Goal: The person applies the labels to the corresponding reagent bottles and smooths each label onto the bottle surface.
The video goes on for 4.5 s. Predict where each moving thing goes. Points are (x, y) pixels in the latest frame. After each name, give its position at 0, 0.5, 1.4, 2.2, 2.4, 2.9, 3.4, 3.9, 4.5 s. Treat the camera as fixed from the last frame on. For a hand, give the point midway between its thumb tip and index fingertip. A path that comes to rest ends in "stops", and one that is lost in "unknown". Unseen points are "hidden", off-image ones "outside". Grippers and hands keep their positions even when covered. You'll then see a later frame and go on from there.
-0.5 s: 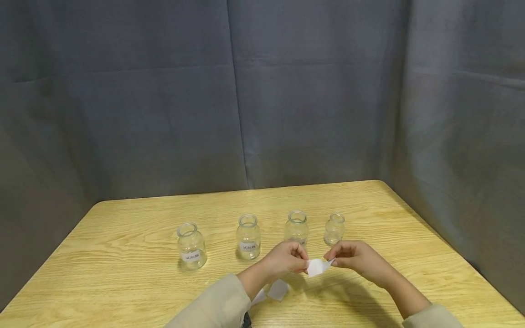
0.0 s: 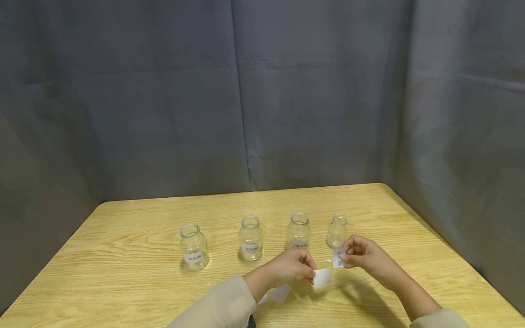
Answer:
white printed label: (339, 258) (334, 258) (340, 250) (343, 243) stops
white label backing paper: (322, 278) (326, 297) stops
left hand: (313, 267) (323, 253) (330, 245) (330, 239) stops
right hand: (338, 251) (332, 248) (341, 244) (343, 238) (344, 239) (345, 238) (346, 236) (342, 235) (341, 238)

